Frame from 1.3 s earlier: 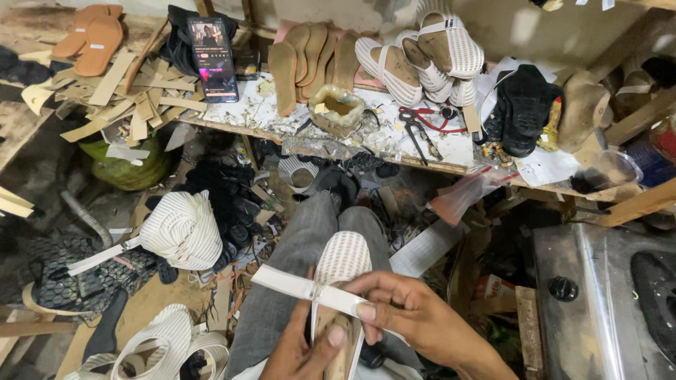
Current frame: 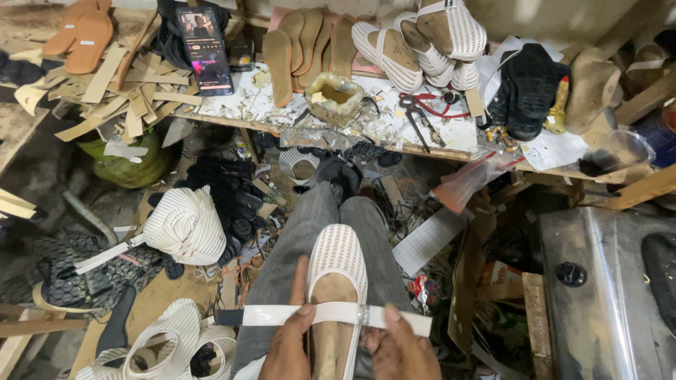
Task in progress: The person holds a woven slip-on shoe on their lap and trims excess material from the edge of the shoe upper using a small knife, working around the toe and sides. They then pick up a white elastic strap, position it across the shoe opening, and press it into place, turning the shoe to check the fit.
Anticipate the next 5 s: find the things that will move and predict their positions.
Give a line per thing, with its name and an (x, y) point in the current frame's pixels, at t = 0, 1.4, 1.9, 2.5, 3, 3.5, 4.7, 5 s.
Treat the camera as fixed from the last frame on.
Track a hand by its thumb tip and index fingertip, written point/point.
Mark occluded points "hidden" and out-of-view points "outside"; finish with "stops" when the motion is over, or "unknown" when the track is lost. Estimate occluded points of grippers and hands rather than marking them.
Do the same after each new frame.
white woven shoe on a last: (335, 306) (350, 233) (395, 231) (400, 236) (395, 239) (391, 240) (349, 263) (342, 189)
white elastic strap: (327, 315) (332, 259) (383, 245) (399, 252) (398, 251) (396, 251) (377, 280) (370, 220)
left hand: (304, 307)/(305, 264) (343, 253)/(321, 216) (364, 250)/(366, 230) (367, 248)/(368, 253) (367, 246)/(367, 251) (365, 243)/(367, 248) (335, 290)/(356, 262) (316, 230)/(329, 217)
right hand: (387, 313)/(377, 316) (377, 281)/(379, 255) (404, 247)/(388, 234) (422, 250)/(393, 244) (427, 251)/(395, 238) (423, 250)/(394, 237) (382, 281)/(369, 257) (352, 234)/(381, 200)

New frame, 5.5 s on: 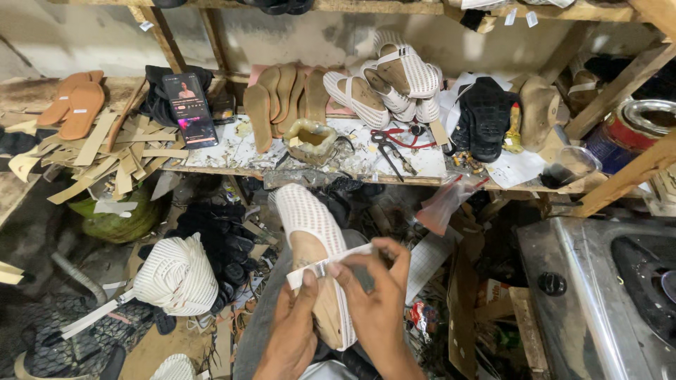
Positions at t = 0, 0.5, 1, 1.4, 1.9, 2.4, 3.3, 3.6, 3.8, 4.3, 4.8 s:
white woven shoe on a last: (318, 264) (323, 266) (306, 279) (301, 272) (297, 253) (292, 260) (281, 257) (280, 257) (276, 262) (282, 252) (279, 251)
white elastic strap: (325, 266) (335, 276) (314, 297) (312, 304) (334, 268) (338, 274) (311, 264) (307, 266) (302, 271) (303, 261) (301, 257)
hammer with black grip: (340, 346) (340, 346) (340, 346) (340, 346) (340, 346) (340, 346) (340, 346) (340, 346) (340, 346) (342, 341) (477, 256)
left hand: (305, 276)/(316, 267) (294, 275)/(310, 255) (262, 280)/(303, 260) (262, 284)/(311, 253) (285, 271)/(288, 243) (308, 263)/(299, 251) (297, 264)/(260, 242) (299, 273)/(261, 244) (295, 274)/(268, 249) (299, 260)/(252, 237) (294, 255)/(252, 238)
right hand: (337, 270)/(352, 256) (358, 275)/(359, 279) (347, 298)/(344, 300) (336, 300)/(342, 291) (332, 290)/(347, 250) (335, 289)/(340, 281) (306, 273)/(318, 250) (311, 271)/(314, 258) (310, 272)/(310, 259) (344, 343)/(359, 311) (412, 307)/(395, 270)

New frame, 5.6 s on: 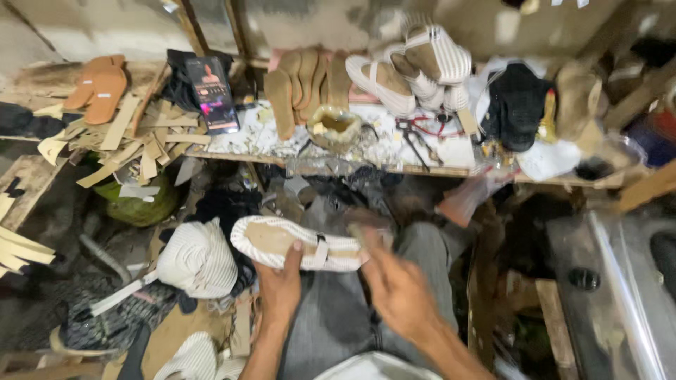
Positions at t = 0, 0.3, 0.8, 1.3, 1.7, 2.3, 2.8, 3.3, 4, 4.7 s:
white woven shoe on a last: (298, 245) (295, 245) (306, 236) (371, 240) (358, 239) (360, 259) (370, 219) (398, 287) (379, 270) (356, 279)
white elastic strap: (320, 252) (317, 253) (311, 254) (375, 236) (366, 231) (359, 256) (383, 224) (391, 286) (373, 269) (362, 265)
hammer with black grip: (370, 241) (362, 258) (331, 350) hidden hidden hidden (352, 351) hidden hidden hidden
left hand: (297, 246)/(275, 231) (292, 245)/(257, 231) (295, 206)/(292, 193) (320, 212)/(359, 207) (341, 238)/(358, 230) (328, 232)/(370, 239) (326, 218)/(328, 198) (349, 266)/(380, 265) (330, 257)/(364, 266) (326, 257)/(374, 264)
right hand: (365, 267)/(367, 239) (355, 274)/(359, 247) (357, 331)/(358, 301) (400, 273)/(397, 271) (385, 273)/(391, 273) (369, 280)/(375, 242) (408, 249)/(405, 226) (444, 201)/(426, 196) (393, 277)/(442, 217) (380, 290)/(395, 256)

